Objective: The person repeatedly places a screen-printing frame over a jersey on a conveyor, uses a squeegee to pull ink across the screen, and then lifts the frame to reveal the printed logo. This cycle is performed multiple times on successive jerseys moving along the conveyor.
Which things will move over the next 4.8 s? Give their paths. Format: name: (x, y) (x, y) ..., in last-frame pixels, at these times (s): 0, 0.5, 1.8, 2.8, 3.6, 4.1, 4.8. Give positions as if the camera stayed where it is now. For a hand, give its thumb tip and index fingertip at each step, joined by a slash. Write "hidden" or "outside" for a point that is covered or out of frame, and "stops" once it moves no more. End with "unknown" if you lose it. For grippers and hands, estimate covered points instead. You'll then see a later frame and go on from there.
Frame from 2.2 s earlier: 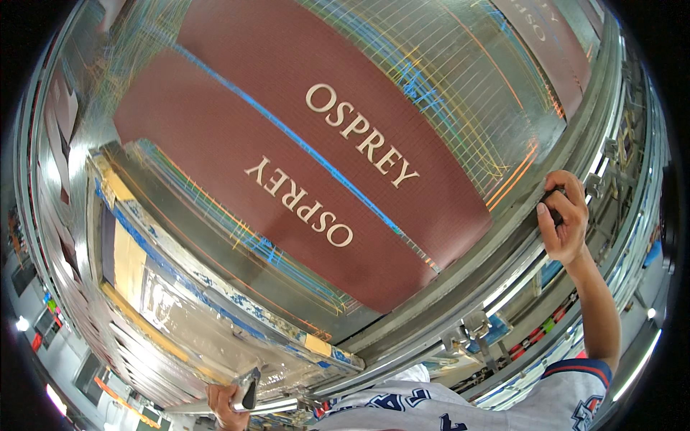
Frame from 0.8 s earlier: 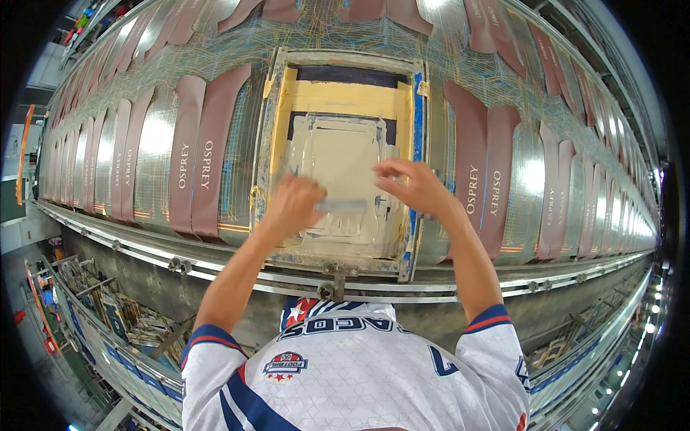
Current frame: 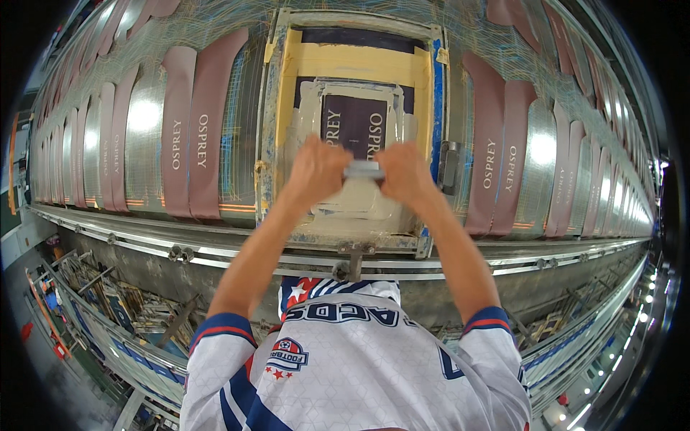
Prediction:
taped metal screen-printing frame: (354, 131) (354, 131) (354, 131) (356, 128) (219, 128) (208, 128) (208, 128)
metal-handled squeegee: (363, 170) (365, 91) (366, 86) (362, 207) (197, 223) (198, 113) (201, 196)
left hand: (342, 169)/(343, 165) (349, 105)/(342, 94) (351, 95)/(344, 82) (336, 213)/(337, 203) (186, 228)/(186, 222) (183, 120)/(184, 112) (189, 194)/(186, 188)
right hand: (382, 176)/(381, 166) (381, 109)/(385, 99) (381, 100)/(382, 90) (459, 123)/(458, 135) (284, 109)/(293, 117) (206, 102)/(222, 89) (213, 194)/(212, 186)

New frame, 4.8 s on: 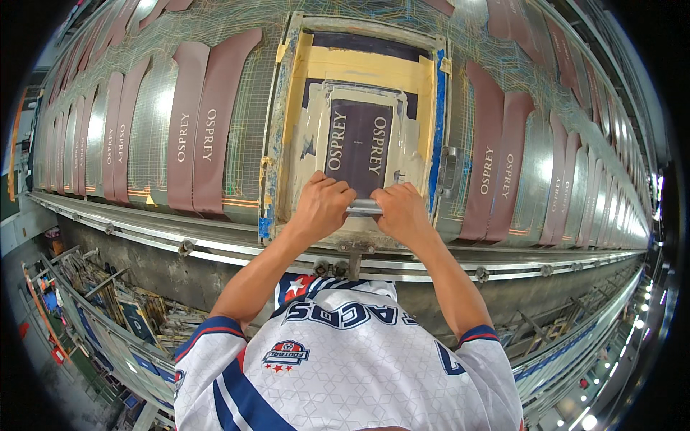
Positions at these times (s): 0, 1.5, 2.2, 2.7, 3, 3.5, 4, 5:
taped metal screen-printing frame: (359, 134) (359, 134) (359, 134) (352, 130) (353, 127) (356, 133) (336, 125) (340, 130)
metal-handled squeegee: (364, 207) (370, 84) (365, 203) (352, 230) (366, 135) (358, 201) (332, 215) (285, 168)
left hand: (345, 203)/(347, 197) (358, 93)/(355, 81) (342, 206)/(345, 196) (330, 236)/(342, 225) (341, 144)/(351, 135) (334, 208)/(348, 195) (304, 211)/(316, 204) (292, 193)/(274, 191)
right hand: (378, 206)/(379, 197) (381, 97)/(386, 90) (404, 167)/(418, 148) (452, 137)/(452, 145) (456, 139)/(456, 145) (462, 133)/(463, 142) (434, 128)/(433, 132) (440, 132)/(437, 140)

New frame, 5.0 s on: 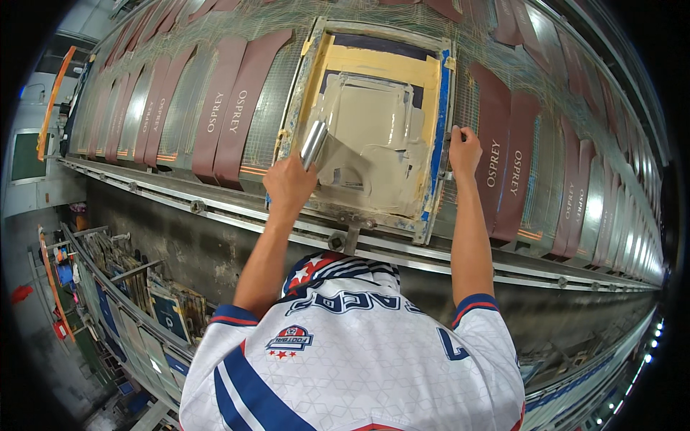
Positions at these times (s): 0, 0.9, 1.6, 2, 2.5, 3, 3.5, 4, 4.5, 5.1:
taped metal screen-printing frame: (368, 129) (366, 118) (366, 118) (366, 118) (366, 118) (366, 118) (366, 118) (375, 127) (244, 104) (251, 113)
metal-handled squeegee: (313, 147) (375, 75) (363, 146) (376, 74) (358, 183) (377, 80) (359, 179) (360, 184) (221, 156) (227, 131)
left hand: (317, 169)/(302, 166) (362, 84)/(360, 75) (350, 145)/(346, 139) (367, 80)/(366, 69) (343, 181)/(345, 173) (366, 87)/(364, 77) (344, 179)/(349, 169) (332, 181)/(337, 172) (208, 161)/(211, 151) (214, 129)/(217, 125)
right hand: (456, 128)/(455, 138) (384, 79)/(394, 75) (376, 157)/(381, 149) (386, 84)/(391, 80) (370, 190)/(372, 179) (386, 91)/(389, 86) (362, 184)/(369, 168) (464, 125)/(467, 134) (307, 91)/(314, 96) (307, 106)/(318, 108)

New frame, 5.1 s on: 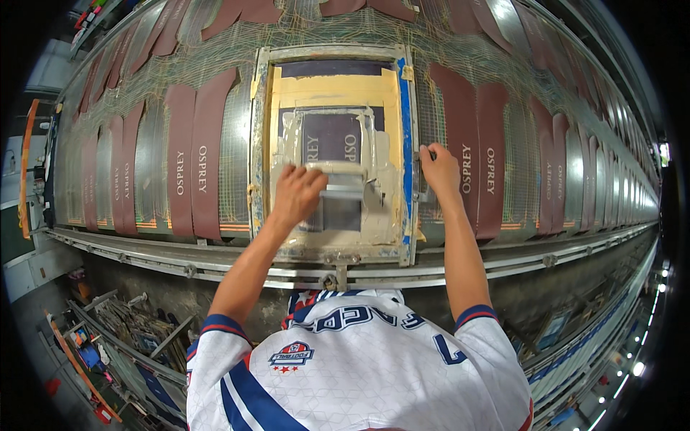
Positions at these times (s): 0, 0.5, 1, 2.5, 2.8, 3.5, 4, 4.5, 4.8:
taped metal screen-printing frame: (333, 154) (334, 152) (334, 152) (334, 152) (334, 152) (340, 153) (211, 157) (218, 161) (205, 160)
metal-handled squeegee: (339, 190) (338, 109) (341, 201) (339, 113) (341, 177) (340, 225) (204, 216) (206, 235) (206, 153)
left hand: (313, 187)/(321, 182) (325, 118)/(324, 109) (323, 204)/(323, 199) (328, 124)/(325, 113) (324, 181)/(324, 177) (316, 229)/(320, 221) (196, 224)/(195, 215) (192, 236)/(193, 228) (193, 160)/(194, 152)
right hand: (421, 151)/(427, 152) (351, 119)/(355, 111) (358, 208)/(359, 198) (352, 124)/(353, 116) (354, 185)/(355, 174) (433, 138)/(436, 146) (271, 140)/(278, 141) (273, 144)/(282, 143) (215, 140)/(228, 129)

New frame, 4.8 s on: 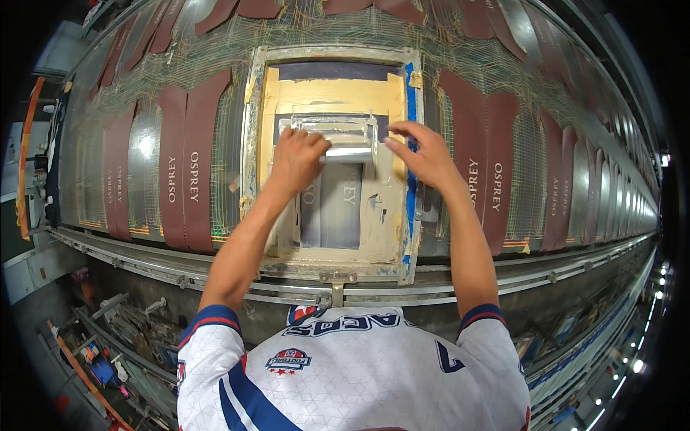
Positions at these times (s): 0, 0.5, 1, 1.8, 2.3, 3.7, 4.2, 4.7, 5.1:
taped metal screen-printing frame: (332, 162) (332, 162) (332, 162) (332, 162) (332, 162) (263, 150) (220, 159) (204, 164) (204, 164)
metal-handled squeegee: (345, 153) (339, 126) (339, 151) (339, 232) (340, 112) (251, 230) (196, 258) (195, 155) (194, 124)
left hand: (319, 159)/(326, 149) (326, 138)/(328, 123) (325, 159)/(323, 148) (320, 237)/(324, 227) (327, 125)/(327, 111) (237, 233)/(235, 225) (185, 257)/(183, 251) (183, 161)/(183, 155) (186, 136)/(187, 128)
right hand: (388, 143)/(394, 131) (357, 139)/(357, 129) (357, 159)/(357, 150) (355, 239)/(355, 230) (355, 124)/(359, 117) (351, 143)/(357, 146) (278, 146)/(286, 149) (201, 142)/(214, 127) (203, 134)/(207, 127)

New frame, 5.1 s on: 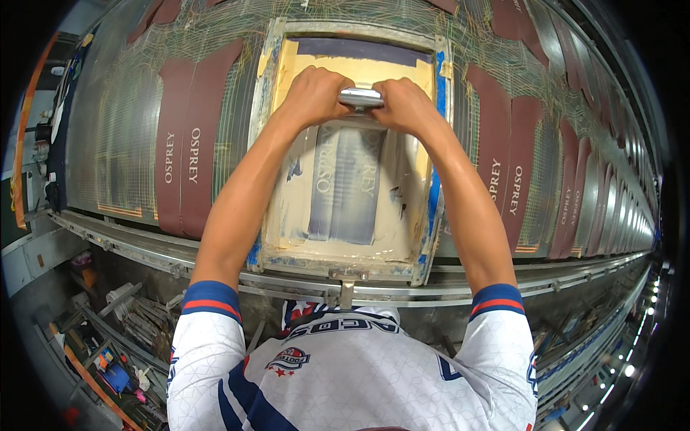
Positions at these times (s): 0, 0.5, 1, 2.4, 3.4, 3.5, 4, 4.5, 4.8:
taped metal screen-printing frame: (349, 149) (349, 149) (349, 149) (349, 149) (201, 149) (200, 148) (209, 149) (199, 146) (199, 146)
metal-handled squeegee: (360, 98) (356, 178) (358, 139) (356, 230) (186, 235) (189, 240) (195, 181) (199, 97) (195, 203)
left hand: (345, 111)/(347, 100) (336, 185)/(338, 173) (343, 149)/(342, 138) (331, 234)/(337, 223) (176, 237)/(174, 232) (177, 242)/(176, 236) (179, 188)/(182, 177) (191, 105)/(191, 98) (185, 206)/(185, 198)
right hand: (376, 115)/(379, 108) (376, 187)/(378, 178) (374, 152)/(375, 142) (409, 178)/(421, 162) (278, 128)/(289, 131) (277, 127)/(289, 129) (275, 138)/(291, 136) (208, 105)/(216, 95) (210, 209)/(206, 202)

